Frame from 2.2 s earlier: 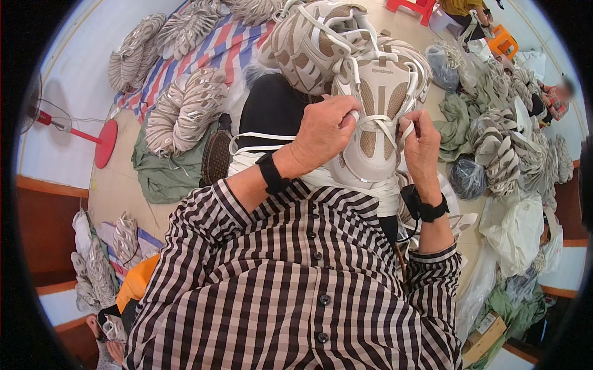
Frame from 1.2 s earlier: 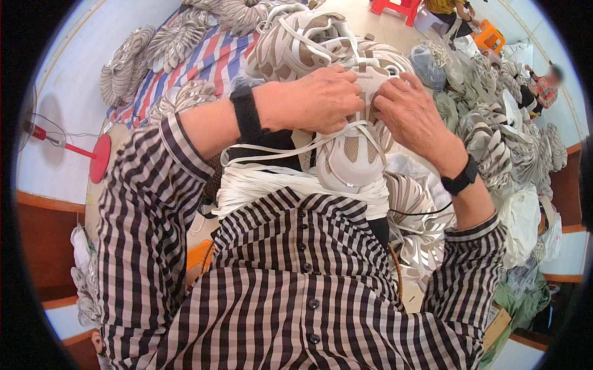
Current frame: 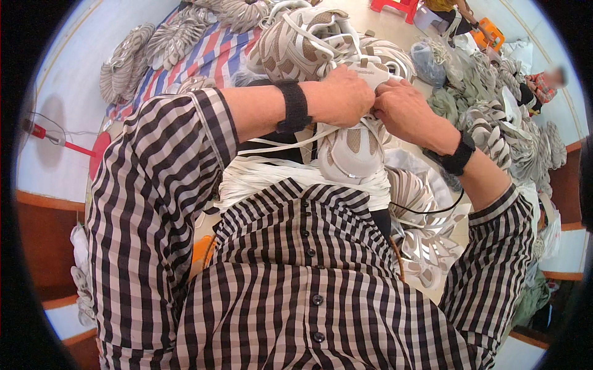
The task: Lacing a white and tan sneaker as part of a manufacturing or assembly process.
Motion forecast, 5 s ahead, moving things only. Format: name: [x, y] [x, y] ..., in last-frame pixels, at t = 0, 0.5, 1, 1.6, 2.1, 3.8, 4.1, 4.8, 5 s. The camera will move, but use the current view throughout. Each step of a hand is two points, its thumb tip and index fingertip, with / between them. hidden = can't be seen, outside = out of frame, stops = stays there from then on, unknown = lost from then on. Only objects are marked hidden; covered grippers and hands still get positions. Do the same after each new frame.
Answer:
white flat shoelace: [357, 125] [367, 127] [361, 124] [348, 119] [363, 117] [373, 113] [365, 112] [349, 106] [354, 107]
white and tan sneaker upper: [355, 129] [356, 127] [354, 118] [350, 109] [360, 118] [357, 120] stops
left hand: [346, 111]/[348, 106] [362, 109]/[355, 107] [394, 286]/[402, 282] [498, 356]/[503, 341] [358, 97]/[353, 91] [337, 103]/[332, 102] [294, 86]/[290, 85] [182, 57]/[183, 54] [229, 65]/[235, 57]
right hand: [382, 112]/[379, 112] [378, 80]/[380, 89] [76, 220]/[93, 207] [382, 129]/[384, 131] [395, 135]/[396, 140] [456, 103]/[445, 97] [442, 113]/[427, 114] [376, 109]/[371, 116] [380, 114]/[379, 110]

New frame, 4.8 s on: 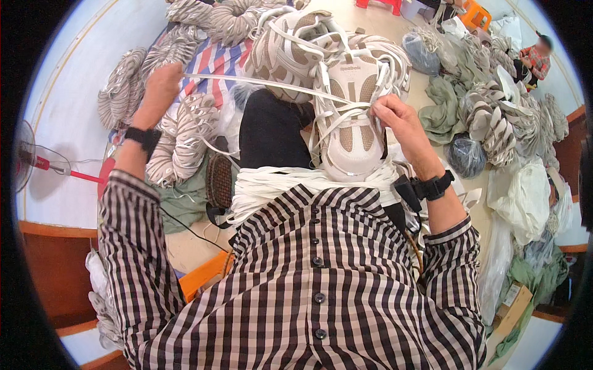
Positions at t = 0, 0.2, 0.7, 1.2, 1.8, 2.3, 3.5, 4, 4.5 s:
white flat shoelace: [348, 106] [353, 107] [355, 109] [358, 111] [359, 108] [354, 109] [364, 105] stops
left hand: [178, 76]/[178, 73] [226, 79]/[230, 71] [342, 125]/[341, 116] [346, 118]/[345, 108] [342, 103]/[340, 99] [329, 101]/[325, 99] [345, 111]/[347, 100] [343, 116]/[353, 98] [336, 115]/[348, 97]
right hand: [375, 107]/[371, 114] [380, 111]/[378, 107] [370, 114]/[374, 110] [373, 106]/[379, 106] [380, 107]/[382, 102] [376, 94]/[376, 91] [493, 88]/[488, 79] [528, 92]/[525, 88] unknown

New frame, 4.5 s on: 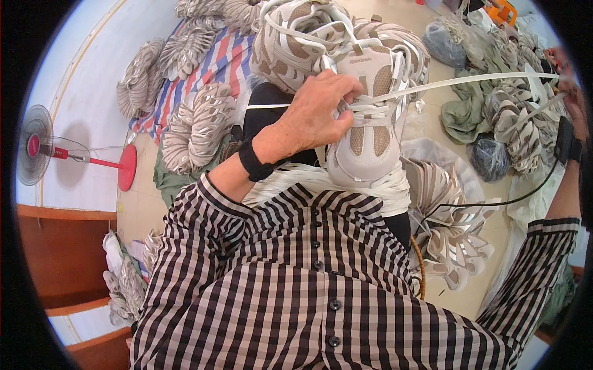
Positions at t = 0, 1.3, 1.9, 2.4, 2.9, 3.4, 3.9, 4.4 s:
white flat shoelace: [372, 102] [365, 104] [368, 104] [368, 105] [373, 106] [375, 106] [379, 108] [356, 107]
left hand: [343, 111]/[357, 91] [343, 94]/[339, 91] [314, 98]/[314, 99] [305, 104]/[301, 104] [299, 117]/[299, 107] [188, 134]/[187, 132] [149, 182]/[149, 184] [137, 202]/[139, 205]

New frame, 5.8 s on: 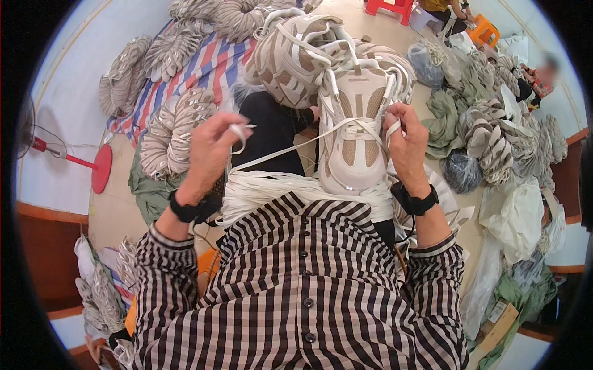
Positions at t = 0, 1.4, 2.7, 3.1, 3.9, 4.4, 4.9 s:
white flat shoelace: [358, 126] [357, 127] [360, 126] [355, 127] [358, 129] [362, 127] [285, 139]
white and tan sneaker upper: [357, 129] [353, 130] [357, 130] [353, 132] [353, 135] [353, 135] [344, 154]
left hand: [238, 127]/[243, 122] [326, 115]/[334, 103] [311, 104]/[330, 93] [337, 114]/[346, 102] [339, 112]/[339, 108] [345, 115]/[341, 108] [385, 220]/[396, 211]
right hand: [391, 117]/[390, 110] [386, 114]/[390, 115] [407, 117]/[404, 104] [388, 110]/[384, 96] [387, 123]/[389, 118] [378, 113]/[379, 110] [274, 91]/[283, 98]

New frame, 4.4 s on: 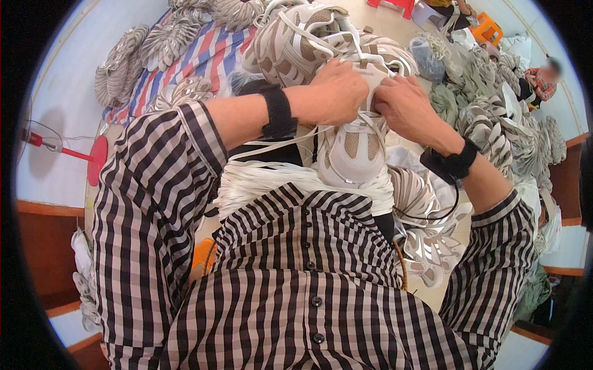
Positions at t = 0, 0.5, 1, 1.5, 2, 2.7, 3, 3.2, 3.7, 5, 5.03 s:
white flat shoelace: [364, 118] [286, 128] [342, 123] [370, 125] [362, 116] [362, 113] [363, 113] [364, 110] stops
white and tan sneaker upper: [356, 126] [348, 145] [348, 145] [358, 125] [359, 123] stops
left hand: [348, 105]/[344, 99] [385, 214]/[397, 205] [410, 364]/[426, 350] [396, 82]/[397, 65] [336, 116]/[334, 108] [327, 86]/[328, 80] [298, 82]/[298, 80] [281, 82]/[280, 81] [271, 93]/[271, 93] [345, 121]/[347, 110] [345, 119]/[347, 108]
right hand: [381, 105]/[382, 102] [277, 78]/[286, 85] [285, 49]/[285, 54] [390, 156]/[389, 142] [391, 139]/[396, 135] [387, 139]/[389, 139] [403, 142]/[405, 133] [428, 124]/[428, 120] [437, 114]/[424, 111] [375, 108]/[375, 101] [376, 107]/[376, 101]

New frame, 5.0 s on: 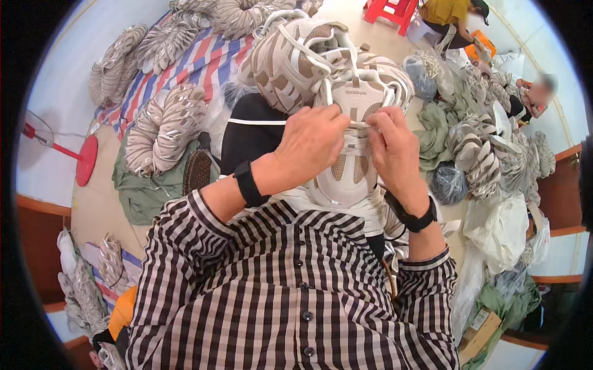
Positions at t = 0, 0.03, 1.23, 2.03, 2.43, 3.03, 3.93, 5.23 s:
left hand: [340, 142]/[343, 132] [341, 140]/[343, 130] [336, 136]/[355, 115] [345, 113]/[354, 110] [328, 119]/[331, 115] [269, 94]/[266, 96] [146, 137]/[145, 139] [136, 177]/[136, 174]
right hand: [371, 130]/[371, 124] [372, 129]/[372, 124] [526, 148]/[527, 148] [506, 159]/[506, 159] [509, 185]/[508, 182] [507, 212]/[506, 207] [517, 239]/[517, 230] [396, 124]/[396, 126]

